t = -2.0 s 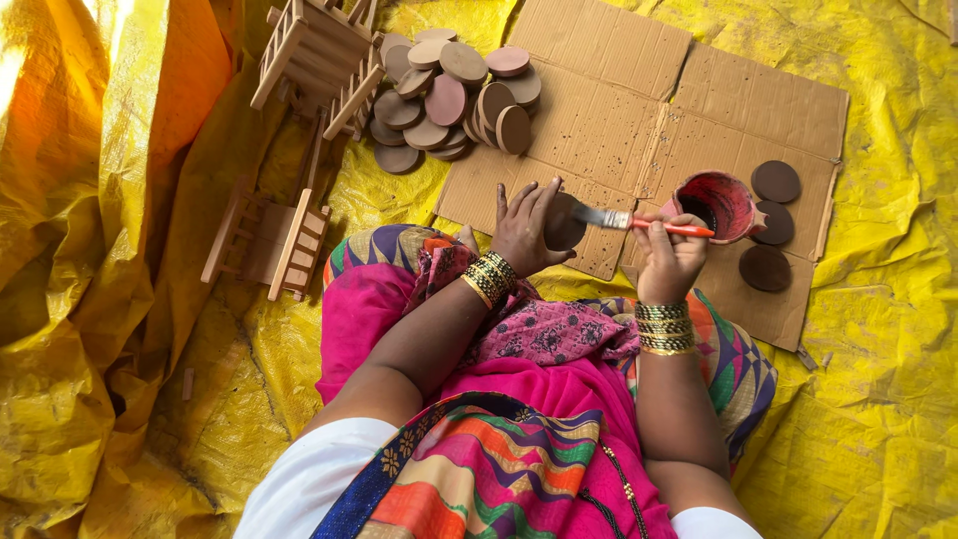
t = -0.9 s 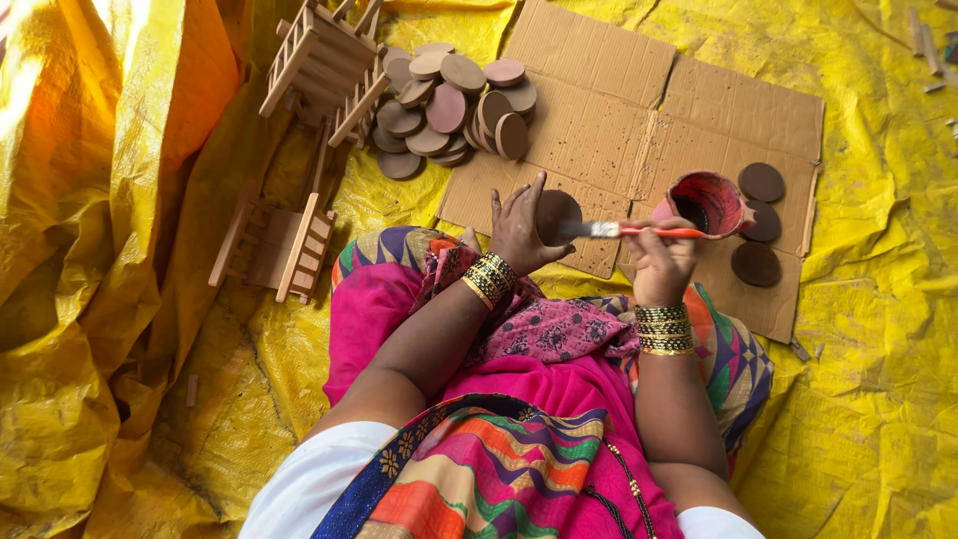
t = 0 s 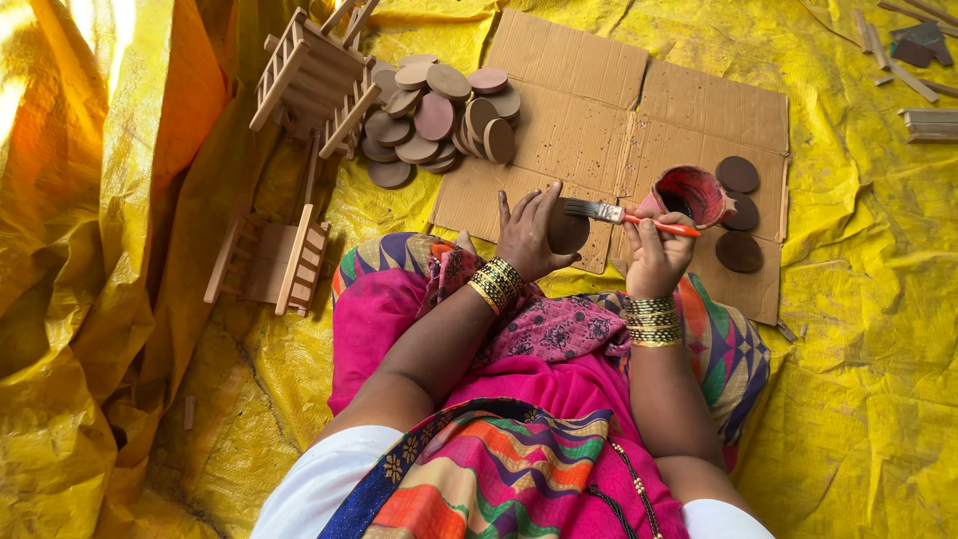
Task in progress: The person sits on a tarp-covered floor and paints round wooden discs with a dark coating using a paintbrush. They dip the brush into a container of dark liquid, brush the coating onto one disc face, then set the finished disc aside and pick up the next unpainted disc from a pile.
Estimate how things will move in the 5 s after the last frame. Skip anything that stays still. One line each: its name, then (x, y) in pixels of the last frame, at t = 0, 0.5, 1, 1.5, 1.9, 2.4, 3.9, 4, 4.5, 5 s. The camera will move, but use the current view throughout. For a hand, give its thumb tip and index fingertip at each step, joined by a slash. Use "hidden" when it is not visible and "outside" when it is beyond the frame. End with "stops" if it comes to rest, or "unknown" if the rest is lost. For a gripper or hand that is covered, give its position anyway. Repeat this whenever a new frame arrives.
orange-handled paintbrush: (629, 217) (632, 224) (630, 234) (598, 241) (760, 220) (892, 326) (895, 302) (894, 299) (897, 288) (801, 213)
dark brown wooden disc: (564, 226) (563, 225) (559, 239) (543, 241) (557, 234) (722, 267) (744, 279) (743, 275) (754, 261) hidden
left hand: (576, 262)/(552, 179) (576, 261)/(547, 179) (571, 274)/(546, 193) (556, 277)/(527, 196) (570, 266)/(550, 187) (720, 303)/(738, 219) (750, 305)/(751, 250) (743, 301)/(754, 247) (764, 291)/(767, 264) (599, 218)/(594, 197)
right hand: (650, 214)/(667, 210) (643, 221)/(657, 217) (644, 232)/(659, 228) (603, 240)/(609, 240) (777, 232)/(789, 237) (909, 356)/(918, 368) (912, 328)/(914, 337) (912, 325)/(914, 335) (916, 309)/(922, 320) (822, 221)/(837, 222)

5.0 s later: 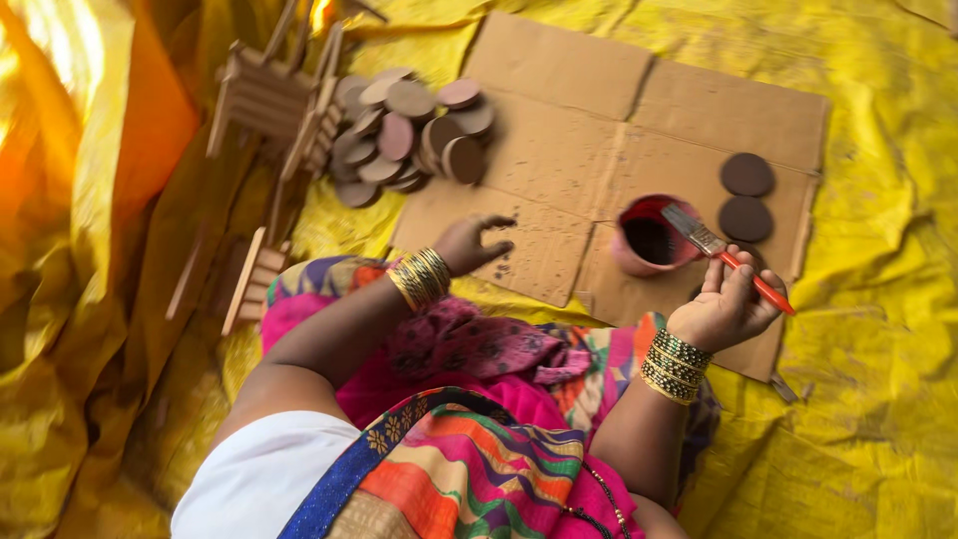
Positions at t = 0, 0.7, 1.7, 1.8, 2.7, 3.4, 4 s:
orange-handled paintbrush: (728, 259) (670, 227) (648, 226) (650, 228) (668, 243) (654, 247) (640, 248)
brown wooden disc: (464, 160) (479, 146) hidden hidden (454, 180) stops
pale tan wooden disc: hidden hidden (466, 158) (463, 164) (421, 167) stops
left hand: (510, 248)/(512, 224) (479, 161)/(450, 106) (485, 190)/(488, 178) (484, 194)/(478, 180) (399, 160)/(434, 146) (412, 160)/(453, 152) (405, 160)/(447, 153)
right hand: (748, 270)/(770, 272) (686, 224)/(702, 225) (662, 221)/(674, 221) (668, 221)/(681, 222) (692, 240)/(721, 244) (650, 226)/(653, 228) (634, 225)/(635, 228)

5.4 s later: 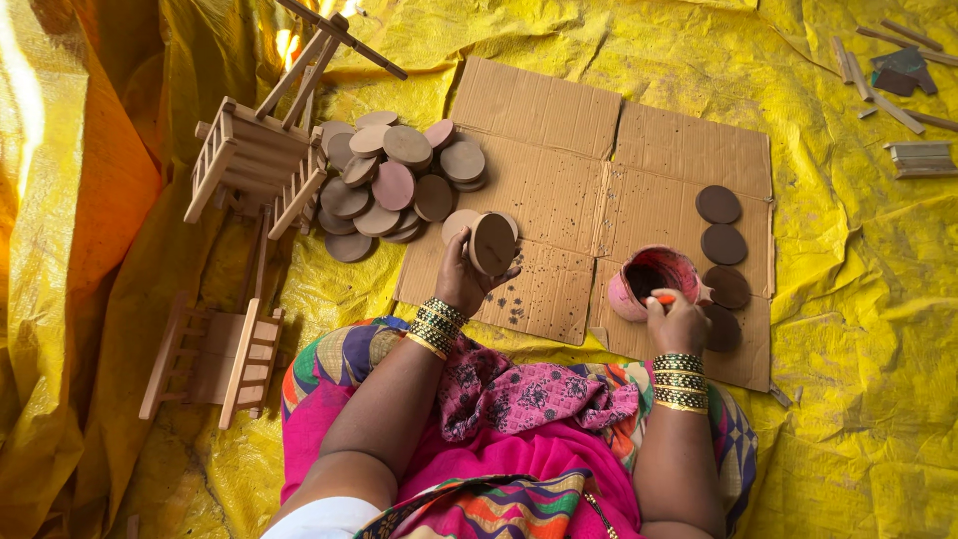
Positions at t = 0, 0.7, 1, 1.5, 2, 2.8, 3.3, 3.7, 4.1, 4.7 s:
brown wooden disc: (493, 244) (490, 244) (492, 244) (493, 240) (491, 241) (485, 252) (474, 258) (473, 258) (483, 251) (491, 248)
left hand: (464, 230)/(502, 226) (462, 230)/(498, 225) (465, 230)/(500, 226) (466, 225)/(502, 222) (465, 227)/(500, 224) (455, 238)/(490, 231) (441, 243)/(477, 237) (441, 245)/(475, 238) (453, 236)/(487, 231) (462, 234)/(495, 227)
right hand: (648, 293)/(656, 290) (658, 287)/(669, 282) (645, 291)/(653, 285) (644, 281)/(650, 275) (646, 278)/(654, 273) (639, 279)/(643, 273) (647, 283)/(652, 279) (649, 288)/(653, 287) (650, 277)/(652, 283) (643, 268)/(648, 274)

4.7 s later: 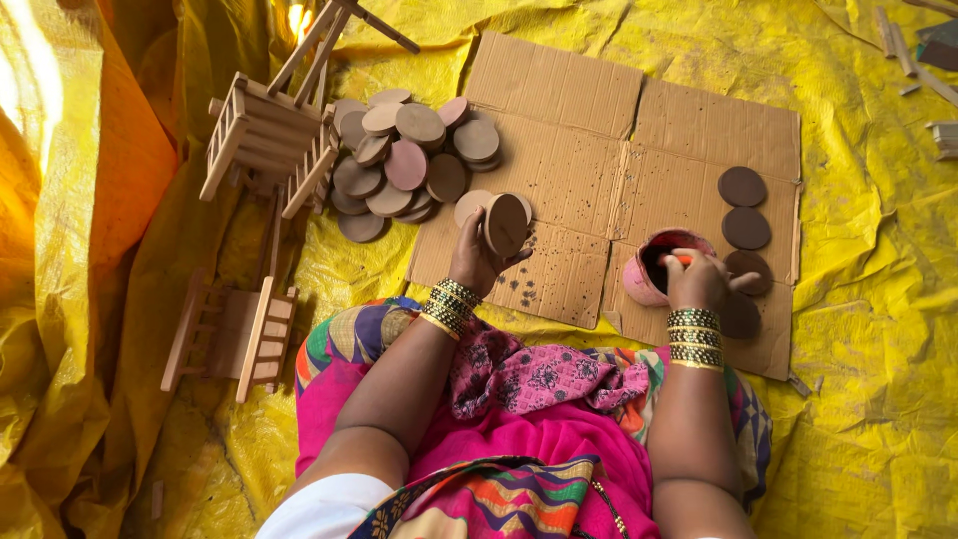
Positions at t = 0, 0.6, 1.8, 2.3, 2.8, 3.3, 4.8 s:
orange-handled paintbrush: (678, 260) (678, 276) (733, 311) (753, 342) (757, 349) (749, 338) (767, 332)
brown wooden disc: (506, 225) (501, 220) (469, 249) (461, 263) (460, 265) (464, 263) (481, 258)
left hand: (477, 210)/(511, 204) (470, 205)/(504, 199) (440, 228)/(477, 221) (431, 241)/(464, 231) (431, 244)/(465, 234) (435, 243)/(465, 234) (442, 235)/(491, 231)
right hand: (662, 247)/(667, 253) (661, 266)/(667, 263) (769, 311)/(785, 308) (788, 330)/(808, 331) (793, 333)/(809, 333) (767, 333)/(783, 322) (795, 326)/(820, 325)

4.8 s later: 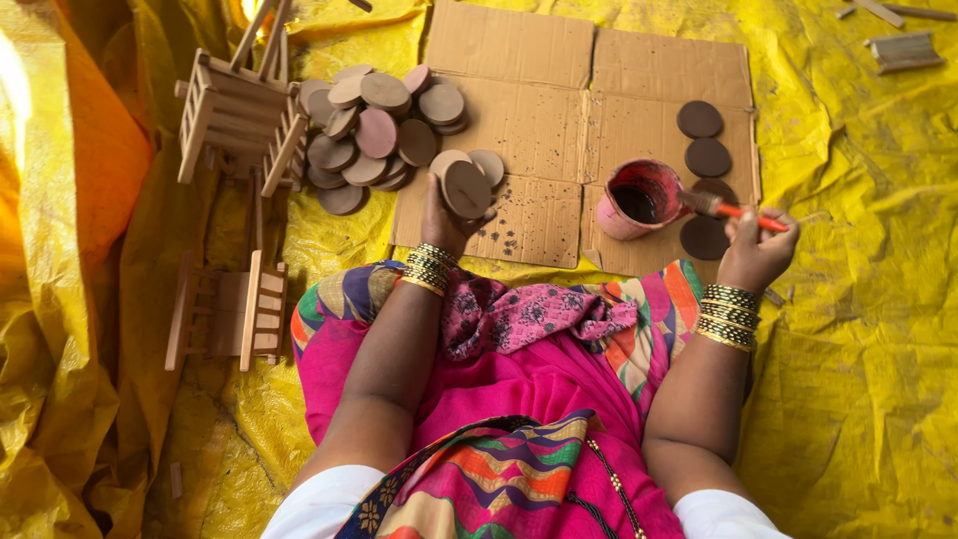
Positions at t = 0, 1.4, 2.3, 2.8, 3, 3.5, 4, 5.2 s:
orange-handled paintbrush: (730, 211) (550, 152) (557, 155) (570, 148) (552, 161) (569, 161) (570, 161) (586, 153)
brown wooden disc: (465, 189) (493, 163) (504, 165) (507, 168) (504, 166) (506, 175) (510, 171) (517, 177)
left hand: (426, 168)/(471, 164) (457, 144)/(496, 143) (470, 140)/(510, 141) (474, 142)/(515, 143) (473, 141)/(513, 143) (473, 150)/(517, 153) (475, 147)/(518, 151) (484, 146)/(530, 150)
right hand: (753, 199)/(775, 196) (560, 150)/(566, 145) (567, 156)/(572, 150) (583, 151)/(587, 147) (573, 158)/(575, 155) (579, 162)/(584, 158) (585, 158)/(590, 152) (600, 152)/(610, 147)

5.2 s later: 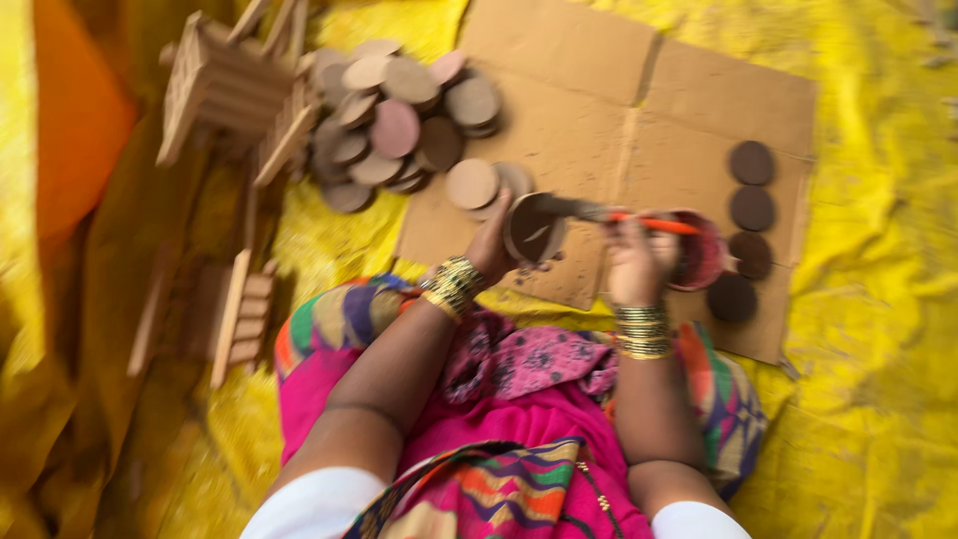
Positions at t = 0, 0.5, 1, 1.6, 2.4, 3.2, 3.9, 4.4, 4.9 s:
orange-handled paintbrush: (617, 217) (613, 217) (613, 215) (600, 217) (620, 230) (591, 229) (618, 240) (646, 225) (633, 230)
right hand: (633, 220)/(645, 216) (631, 220)/(636, 214) (631, 218)/(635, 213) (618, 218)/(623, 214) (636, 226)/(642, 220) (610, 230)/(615, 224) (635, 234)/(641, 226) (664, 227)/(671, 220) (652, 228)/(660, 222)

